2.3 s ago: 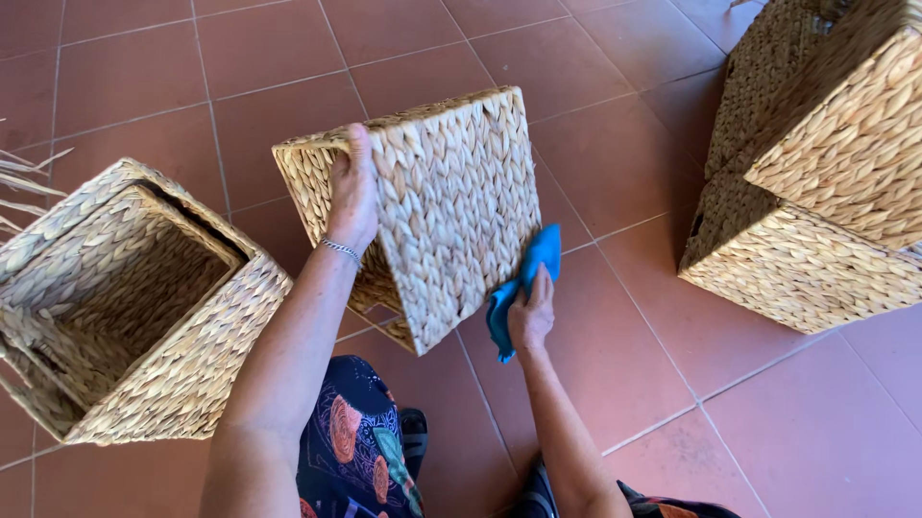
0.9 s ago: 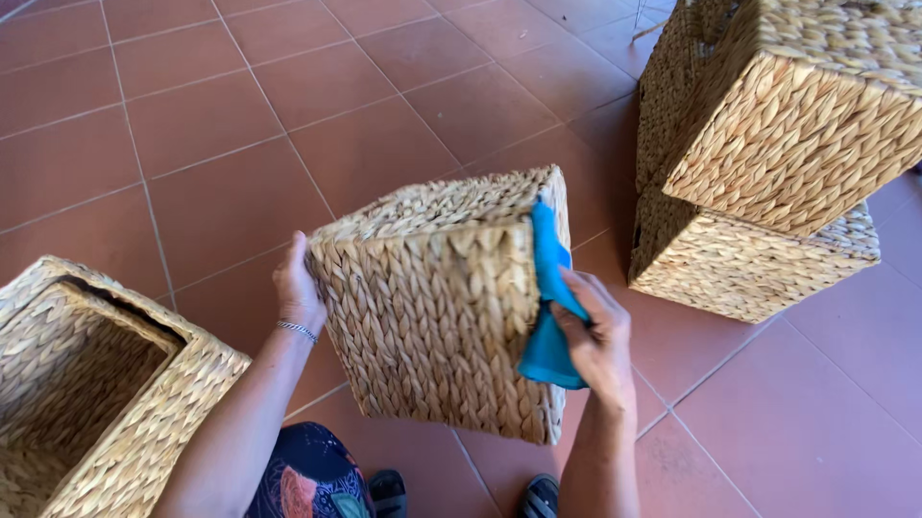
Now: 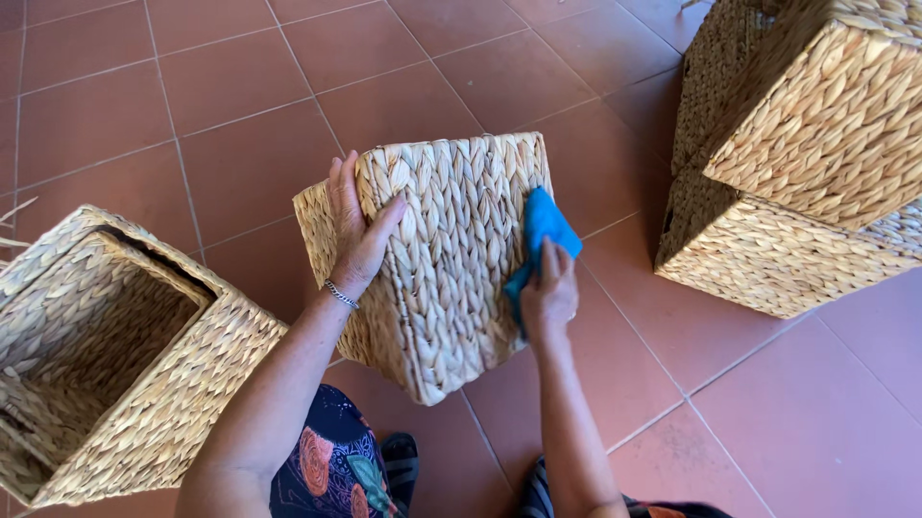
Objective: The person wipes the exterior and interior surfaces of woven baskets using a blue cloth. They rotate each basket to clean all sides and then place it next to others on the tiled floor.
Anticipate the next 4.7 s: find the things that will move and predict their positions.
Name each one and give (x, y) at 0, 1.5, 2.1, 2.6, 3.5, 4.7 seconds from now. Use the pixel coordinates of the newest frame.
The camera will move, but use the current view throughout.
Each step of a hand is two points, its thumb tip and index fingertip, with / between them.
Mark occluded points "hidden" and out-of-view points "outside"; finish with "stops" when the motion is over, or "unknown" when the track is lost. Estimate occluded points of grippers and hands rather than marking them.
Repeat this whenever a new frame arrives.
blue cloth: (542, 245) (422, 285) (506, 260) (593, 238) (453, 256) (595, 251)
medium woven basket: (432, 262) (450, 259) (451, 270) (462, 288) (464, 275) (471, 279)
left hand: (401, 205)/(353, 156) (394, 185)/(366, 147) (402, 187)/(375, 149) (448, 213)/(429, 164) (422, 191)/(403, 151) (443, 203)/(407, 156)
right hand: (538, 270)/(541, 236) (455, 331)/(444, 294) (511, 305)/(513, 269) (586, 250)/(604, 220) (480, 298)/(467, 265) (595, 256)/(615, 230)

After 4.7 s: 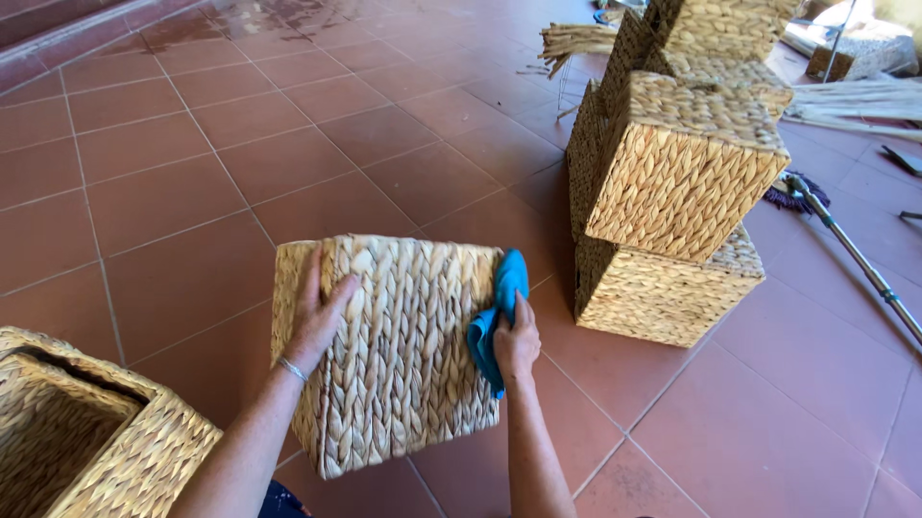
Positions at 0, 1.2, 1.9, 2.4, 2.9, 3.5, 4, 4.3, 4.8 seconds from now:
blue cloth: (500, 305) (406, 315) (434, 314) (396, 426) (420, 266) (482, 304) (482, 303) (554, 318) (579, 369)
medium woven basket: (392, 345) (382, 340) (382, 330) (378, 316) (383, 321) (386, 322) (411, 317) (474, 302) (504, 318)
left hand: (355, 278)/(321, 242) (320, 264)/(308, 237) (317, 255)/(306, 228) (299, 248)/(287, 225) (337, 252)/(324, 232) (381, 260)/(358, 238) (400, 281)/(405, 272) (393, 291)/(377, 276) (409, 287)/(395, 276)
right hand: (501, 310)/(512, 285) (435, 336)/(416, 310) (469, 326)/(439, 315) (426, 443)/(392, 424) (442, 302)/(421, 273) (476, 306)/(477, 274) (457, 332)/(485, 283) (536, 309)/(552, 298) (570, 336)/(575, 340)

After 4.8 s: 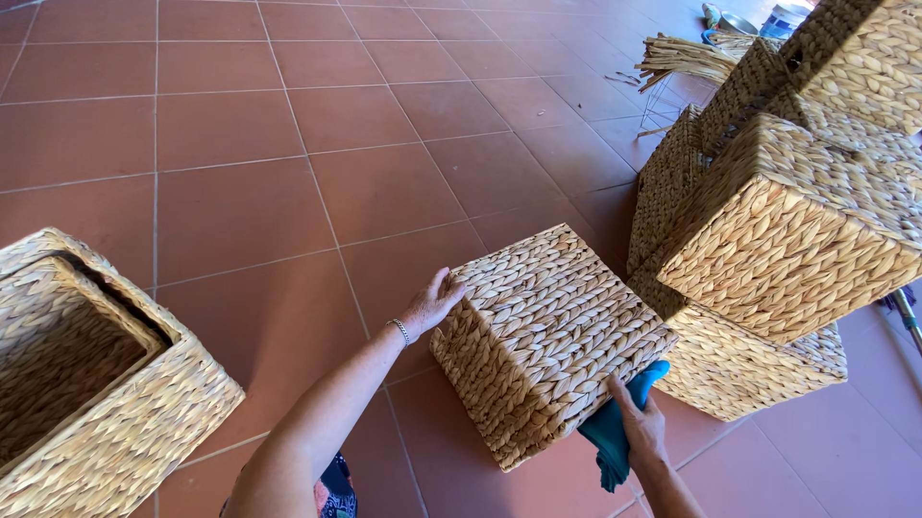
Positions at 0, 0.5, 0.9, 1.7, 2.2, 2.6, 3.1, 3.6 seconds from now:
blue cloth: (617, 419) (631, 426) (605, 430) (593, 401) (584, 357) (544, 350) (530, 370) (531, 378)
medium woven basket: (547, 342) (534, 363) (512, 342) (480, 323) (475, 295) (364, 229) (235, 218) (284, 346)
left hand: (464, 287)/(448, 270) (468, 310)/(454, 315) (472, 301)/(459, 303) (447, 370)/(437, 351) (416, 350)/(416, 354) (306, 282)/(303, 277) (228, 263)/(162, 232) (200, 268)/(102, 254)
right hand: (618, 382)/(617, 386) (625, 395)/(623, 396) (601, 397)/(595, 397) (597, 364)/(592, 368) (588, 328)/(584, 327) (547, 333)/(548, 325) (525, 352)/(531, 347) (523, 365)/(531, 357)

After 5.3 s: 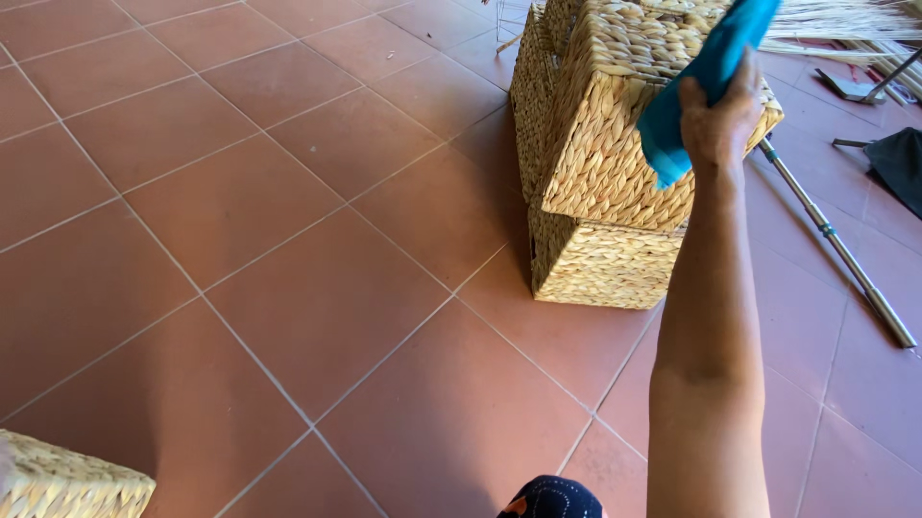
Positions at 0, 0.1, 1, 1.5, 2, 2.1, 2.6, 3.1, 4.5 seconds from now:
blue cloth: (699, 89) (674, 87) (692, 380) (542, 350) (329, 423) (323, 409) (251, 411) (317, 335) (268, 392)
small woven basket: (648, 118) (648, 118) (646, 235) (424, 299) (315, 388) (305, 381) (315, 371) (325, 373) (331, 375)
right hand: (691, 85)/(750, 37) (659, 109)/(708, 53) (716, 350)/(713, 333) (540, 352)/(543, 320) (384, 436)/(331, 411) (370, 428)/(317, 407) (288, 458)/(237, 437) (350, 363)/(310, 344) (307, 432)/(258, 408)

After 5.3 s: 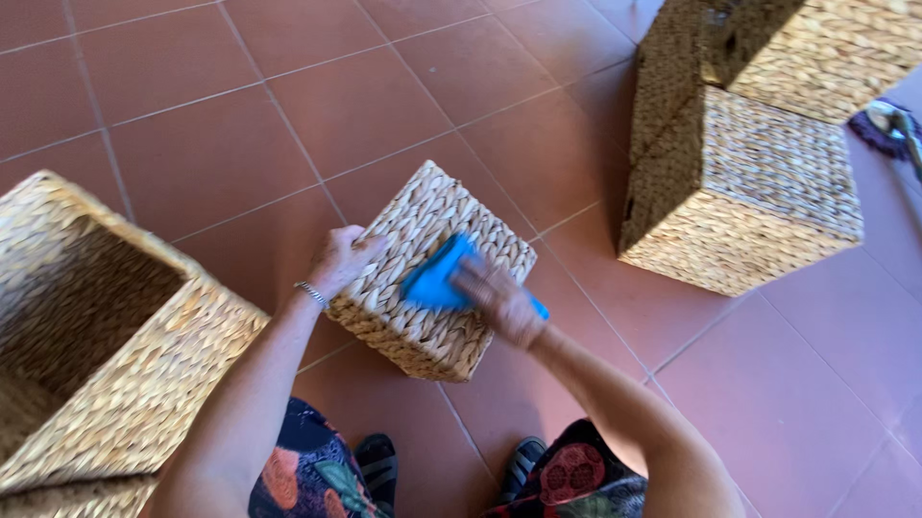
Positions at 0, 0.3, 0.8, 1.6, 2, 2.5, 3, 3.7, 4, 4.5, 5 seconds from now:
blue cloth: (444, 278) (467, 266) (502, 222) (416, 280) (513, 216) (441, 288) (563, 248) (426, 255) (480, 250) (408, 250) (418, 242)
small woven basket: (429, 273) (431, 269) (429, 267) (438, 284) (435, 286) (446, 287) (451, 259) (433, 271) (419, 261) (412, 271) (408, 265)
left hand: (386, 241)/(372, 249) (385, 237)/(370, 244) (385, 226)/(374, 237) (381, 217)/(401, 243) (426, 250)/(406, 266) (418, 243)/(400, 257) (423, 253)/(400, 258) (406, 219)/(416, 241) (404, 221)/(401, 246) (412, 241)/(407, 237) (379, 211)/(395, 234)
right hand: (483, 299)/(452, 274) (491, 300)/(472, 266) (517, 262)/(510, 223) (446, 318)/(413, 289) (510, 229)/(512, 193) (480, 309)/(453, 288) (564, 246)/(569, 224) (471, 297)/(445, 256) (486, 257)/(482, 234) (445, 302)/(428, 264) (437, 288)/(425, 251)

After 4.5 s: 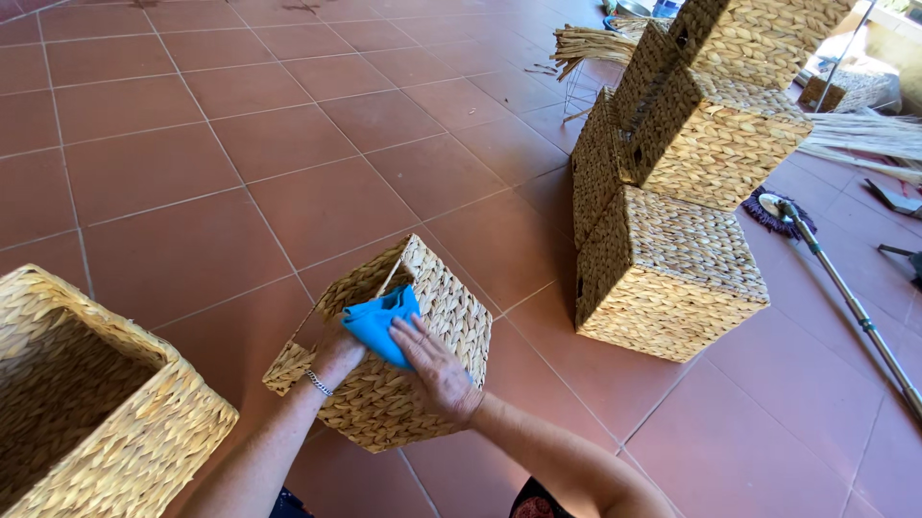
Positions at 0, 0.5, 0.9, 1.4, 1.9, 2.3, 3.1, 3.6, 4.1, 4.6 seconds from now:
blue cloth: (383, 324) (392, 316) (466, 295) (398, 306) (352, 380) (395, 288) (361, 385) (402, 295) (413, 283) (415, 337)
small woven basket: (386, 345) (382, 339) (382, 344) (383, 341) (390, 355) (384, 360) (399, 353) (387, 354) (371, 356) (364, 345)
left hand: (386, 316)/(381, 314) (356, 290)/(369, 312) (370, 307)/(372, 312) (349, 296)/(349, 312) (344, 305)/(355, 310) (345, 299)/(352, 310) (335, 298)/(335, 326) (343, 294)/(335, 335) (328, 301)/(322, 325) (305, 309)/(299, 329)
right hand: (418, 372)/(401, 335) (410, 359)/(399, 324) (462, 299)/(463, 274) (428, 328)/(411, 304) (400, 399)/(364, 385) (406, 321)/(399, 291) (394, 393)/(361, 387) (414, 330)/(403, 306) (425, 307)/(418, 281) (453, 357)/(426, 333)

